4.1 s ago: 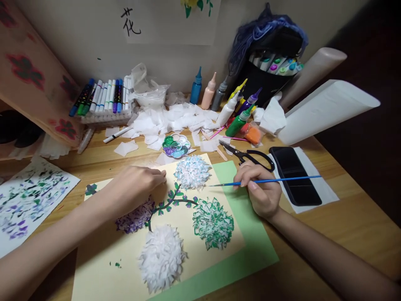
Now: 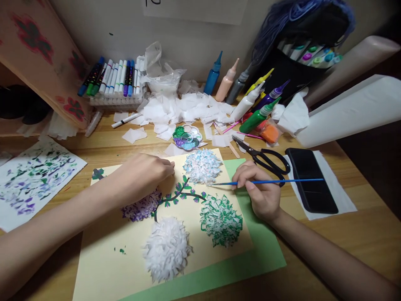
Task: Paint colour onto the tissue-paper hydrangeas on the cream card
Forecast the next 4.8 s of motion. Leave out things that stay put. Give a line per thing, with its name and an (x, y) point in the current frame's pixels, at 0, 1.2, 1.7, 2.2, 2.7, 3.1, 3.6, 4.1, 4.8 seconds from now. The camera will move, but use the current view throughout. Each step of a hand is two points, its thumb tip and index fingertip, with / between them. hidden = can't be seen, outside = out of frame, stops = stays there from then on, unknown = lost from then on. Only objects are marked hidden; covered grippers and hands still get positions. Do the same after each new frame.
blue paintbrush: (268, 181) (274, 182) (271, 184) (276, 187) (224, 136) (225, 129) (227, 122) (225, 117) (221, 116)
cream card with tissue-paper hydrangeas: (166, 217) (166, 217) (166, 217) (166, 217) (166, 217) (166, 217) (166, 217) (169, 217) (169, 206)
right hand: (243, 179)/(239, 189) (249, 179)/(243, 189) (248, 181)/(243, 191) (254, 184)/(246, 190) (207, 141)/(202, 143) (205, 136)/(201, 138) (206, 126)/(202, 130) (206, 122)/(202, 126) (205, 121)/(201, 126)

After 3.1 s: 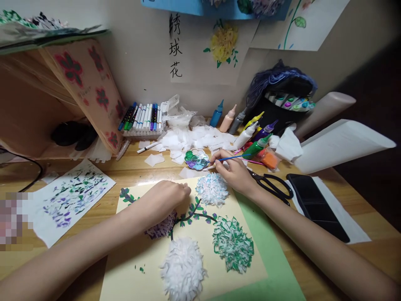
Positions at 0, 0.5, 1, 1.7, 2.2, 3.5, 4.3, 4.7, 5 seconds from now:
blue paintbrush: (232, 157) (233, 152) (231, 148) (228, 148) (225, 148) (263, 186) (263, 185) (269, 186) (256, 170)
cream card with tissue-paper hydrangeas: (182, 236) (182, 236) (184, 238) (184, 226) (182, 221) stops
left hand: (178, 192)/(181, 201) (174, 183)/(175, 181) (173, 191)/(172, 184) (174, 184)/(172, 178) (175, 179)/(172, 175) (180, 177)/(176, 171) (179, 177)/(175, 171) (178, 178)/(176, 171) (176, 178)/(175, 172)
right hand: (216, 162)/(212, 164) (216, 154)/(213, 157) (216, 151)/(213, 154) (215, 151)/(212, 154) (213, 152)/(210, 156) (251, 183)/(246, 190) (250, 182)/(246, 188) (256, 183)/(252, 190) (249, 166)/(239, 167)

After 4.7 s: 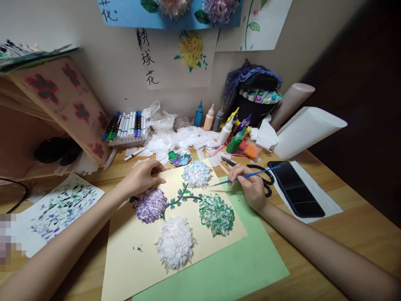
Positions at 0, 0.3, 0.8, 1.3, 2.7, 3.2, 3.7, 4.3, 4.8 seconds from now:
blue paintbrush: (247, 176) (235, 163) (213, 154) (212, 154) (212, 154) (233, 167) (243, 186) (245, 203) (244, 202)
right hand: (236, 175)/(233, 181) (229, 160)/(220, 162) (208, 152)/(205, 155) (207, 152)/(204, 157) (206, 152)/(203, 156) (226, 164)/(221, 166) (231, 183)/(225, 188) (230, 196)/(222, 200) (231, 195)/(223, 201)

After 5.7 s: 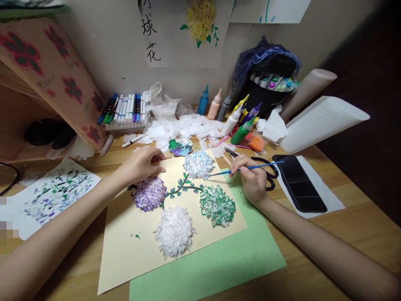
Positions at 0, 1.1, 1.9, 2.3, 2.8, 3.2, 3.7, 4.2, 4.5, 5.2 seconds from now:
blue paintbrush: (247, 168) (209, 139) (230, 143) (248, 178) (243, 179) (246, 179) (244, 180) (247, 184) (253, 181) (210, 142)
left hand: (165, 169)/(163, 162) (165, 170)/(174, 159) (165, 170)/(174, 160) (165, 169)/(174, 160) (167, 169)/(174, 161) (166, 169)/(174, 160) (166, 169)/(173, 162) (166, 169)/(174, 161) (167, 169)/(174, 161) (165, 165)/(178, 158)
right hand: (240, 167)/(235, 175) (201, 141)/(199, 145) (224, 142)/(219, 147) (243, 174)/(233, 181) (233, 176)/(225, 182) (239, 175)/(229, 182) (233, 177)/(224, 182) (236, 179)/(225, 183) (244, 176)/(232, 179) (206, 139)/(201, 148)

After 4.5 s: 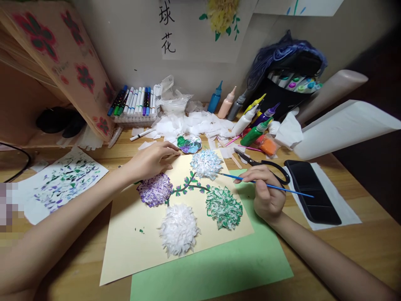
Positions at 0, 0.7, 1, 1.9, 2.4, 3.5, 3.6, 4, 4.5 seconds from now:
blue paintbrush: (267, 186) (222, 141) (220, 142) (229, 138) (265, 177) (265, 178) (265, 178) (268, 182) (264, 182)
right hand: (257, 179)/(243, 181) (218, 137)/(211, 146) (215, 137)/(208, 147) (225, 133)/(219, 142) (265, 172)/(259, 174) (262, 173)/(254, 177) (259, 174)/(251, 177) (264, 178)/(254, 181) (258, 180)/(249, 180)

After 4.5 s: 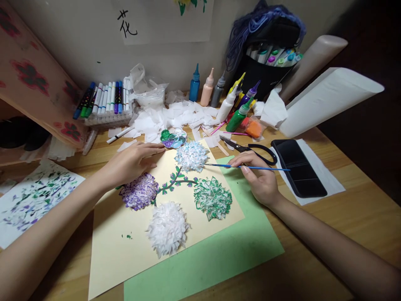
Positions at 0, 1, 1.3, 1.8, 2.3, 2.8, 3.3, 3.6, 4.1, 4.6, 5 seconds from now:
blue paintbrush: (248, 167) (246, 169) (252, 166) (203, 128) (198, 124) (199, 125) (201, 124) (202, 122) (204, 127) (206, 126) (244, 152)
right hand: (242, 166)/(234, 168) (238, 169)/(230, 170) (245, 164)/(236, 166) (196, 127)/(192, 135) (189, 126)/(187, 135) (190, 125)/(189, 135) (192, 124)/(189, 133) (195, 121)/(192, 130) (196, 125)/(193, 134) (204, 120)/(200, 129) (237, 148)/(230, 151)

